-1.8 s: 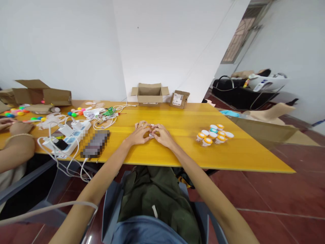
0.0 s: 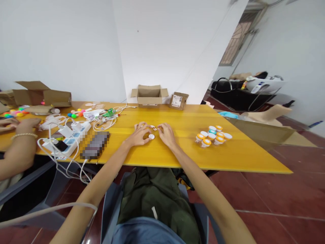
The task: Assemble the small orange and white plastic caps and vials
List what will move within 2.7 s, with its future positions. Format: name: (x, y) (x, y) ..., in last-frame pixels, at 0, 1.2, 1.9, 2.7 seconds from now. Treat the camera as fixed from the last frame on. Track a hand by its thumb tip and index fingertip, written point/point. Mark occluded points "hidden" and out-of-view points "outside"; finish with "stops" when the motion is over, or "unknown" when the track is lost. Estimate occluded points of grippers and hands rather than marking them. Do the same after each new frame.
left hand: (151, 139)/(152, 137) (146, 133)/(147, 131) (148, 131)/(148, 129) (149, 126)/(152, 128)

